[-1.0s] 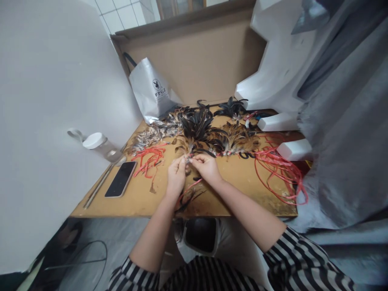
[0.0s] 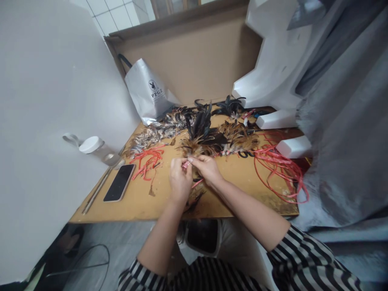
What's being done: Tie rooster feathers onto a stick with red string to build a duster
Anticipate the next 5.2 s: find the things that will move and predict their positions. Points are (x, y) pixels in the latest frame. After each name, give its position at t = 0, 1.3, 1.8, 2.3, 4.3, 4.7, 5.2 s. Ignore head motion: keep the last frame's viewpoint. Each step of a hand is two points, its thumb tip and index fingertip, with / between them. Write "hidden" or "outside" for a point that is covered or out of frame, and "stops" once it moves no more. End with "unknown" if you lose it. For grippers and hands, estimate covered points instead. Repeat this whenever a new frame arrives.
feather duster on a stick: (193, 149) (189, 159) (182, 158) (181, 157) (206, 132) (212, 133) (215, 132)
length of red string: (196, 184) (197, 204) (195, 205) (188, 203) (202, 199) (204, 206) (205, 207)
loose dark feather scraps: (194, 200) (194, 200) (194, 200) (194, 200) (194, 200) (194, 200) (189, 184)
left hand: (189, 164)/(189, 163) (184, 168)/(193, 179) (183, 168)/(188, 177) (186, 167)/(186, 174) unknown
right hand: (188, 158)/(193, 165) (189, 170)/(192, 174) (185, 167)/(188, 174) (184, 166)/(186, 167) (205, 146)/(203, 148) (212, 147)/(209, 149) (217, 147)/(214, 151)

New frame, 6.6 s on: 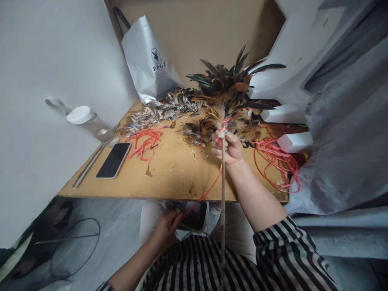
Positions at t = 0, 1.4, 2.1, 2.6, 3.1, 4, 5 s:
feather duster on a stick: (225, 121) (215, 120) (205, 123) (201, 125) (200, 127) (198, 125) (191, 125)
length of red string: (206, 194) (208, 193) (208, 174) (205, 177) (204, 180) (203, 179) (205, 177)
left hand: (182, 213)/(179, 224) (195, 237)/(194, 238) (202, 132)/(205, 137) (197, 135)/(200, 140) (199, 135)/(199, 141) (197, 136)/(196, 138) (189, 134)/(189, 135)
right hand: (224, 133)/(221, 137) (216, 131)/(213, 134) (205, 134)/(203, 139) (199, 137)/(199, 144) (199, 140)/(203, 144) (199, 137)/(202, 139) (226, 138)/(228, 140)

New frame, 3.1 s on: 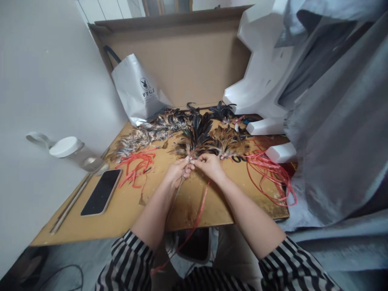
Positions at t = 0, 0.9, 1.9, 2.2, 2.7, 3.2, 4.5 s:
feather duster on a stick: (192, 149) (190, 147) (183, 147) (183, 147) (182, 147) (182, 151) (183, 150)
length of red string: (202, 204) (201, 203) (203, 200) (200, 200) (199, 199) (195, 206) (191, 206)
tuft of brown feathers: hidden (222, 147) (217, 146) (215, 146) (211, 142) (178, 153) (173, 149)
left hand: (191, 156)/(192, 162) (190, 158)/(189, 159) (182, 156)/(182, 157) (181, 156)/(182, 157) (183, 155)/(182, 158) stops
right hand: (192, 161)/(197, 165) (192, 159)/(195, 161) (218, 155)/(220, 157) (216, 154)/(220, 155) (218, 147)/(227, 152) (183, 157)/(191, 161) (184, 156)/(190, 162)

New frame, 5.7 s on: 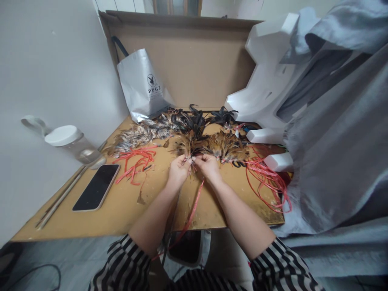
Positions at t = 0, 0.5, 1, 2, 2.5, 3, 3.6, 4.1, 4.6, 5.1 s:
feather duster on a stick: (190, 150) (190, 149) (192, 147) (192, 150) (193, 148) (196, 148) (192, 150) (191, 152) (181, 151) (183, 151)
length of red string: (195, 206) (191, 207) (191, 206) (193, 205) (192, 199) (198, 191) (197, 202) (197, 203) (206, 198) (190, 195)
left hand: (195, 159)/(193, 159) (188, 162)/(191, 154) (190, 159)/(191, 152) (197, 161)/(196, 159) (195, 161)/(195, 154) (193, 162)/(195, 153) (193, 156)/(194, 162) (194, 161)/(192, 165) (181, 159)/(183, 157) (181, 160)/(184, 158)
right hand: (191, 157)/(194, 162) (187, 156)/(192, 163) (190, 157)/(193, 162) (193, 156)/(194, 160) (193, 158)/(197, 164) (194, 157)/(195, 162) (193, 161)/(193, 165) (190, 163)/(192, 166) (201, 158)/(201, 165) (207, 161)/(209, 161)

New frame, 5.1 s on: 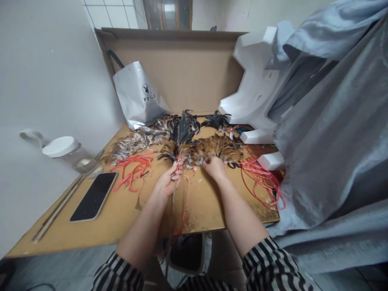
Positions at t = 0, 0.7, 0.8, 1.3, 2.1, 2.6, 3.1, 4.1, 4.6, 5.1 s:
tuft of brown and black feathers: (205, 154) (187, 152) (182, 153) (177, 155) (177, 155) (179, 156) (178, 157) hidden hidden hidden
right hand: (203, 164)/(205, 164) (191, 159)/(194, 160) (186, 163)/(188, 165) (179, 168)/(177, 169) (182, 165)/(181, 165) (180, 166)/(182, 166) (181, 166)/(181, 164) (179, 166)/(184, 168) (181, 166)/(186, 168) unknown

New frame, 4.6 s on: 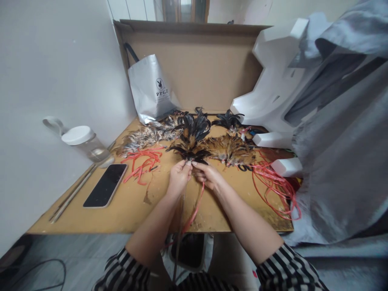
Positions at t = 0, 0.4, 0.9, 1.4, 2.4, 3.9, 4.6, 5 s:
left hand: (193, 162)/(192, 166) (192, 166)/(192, 167) (190, 167)/(193, 166) (195, 170)/(194, 158) (195, 168)/(194, 171) (193, 173)/(191, 172) stops

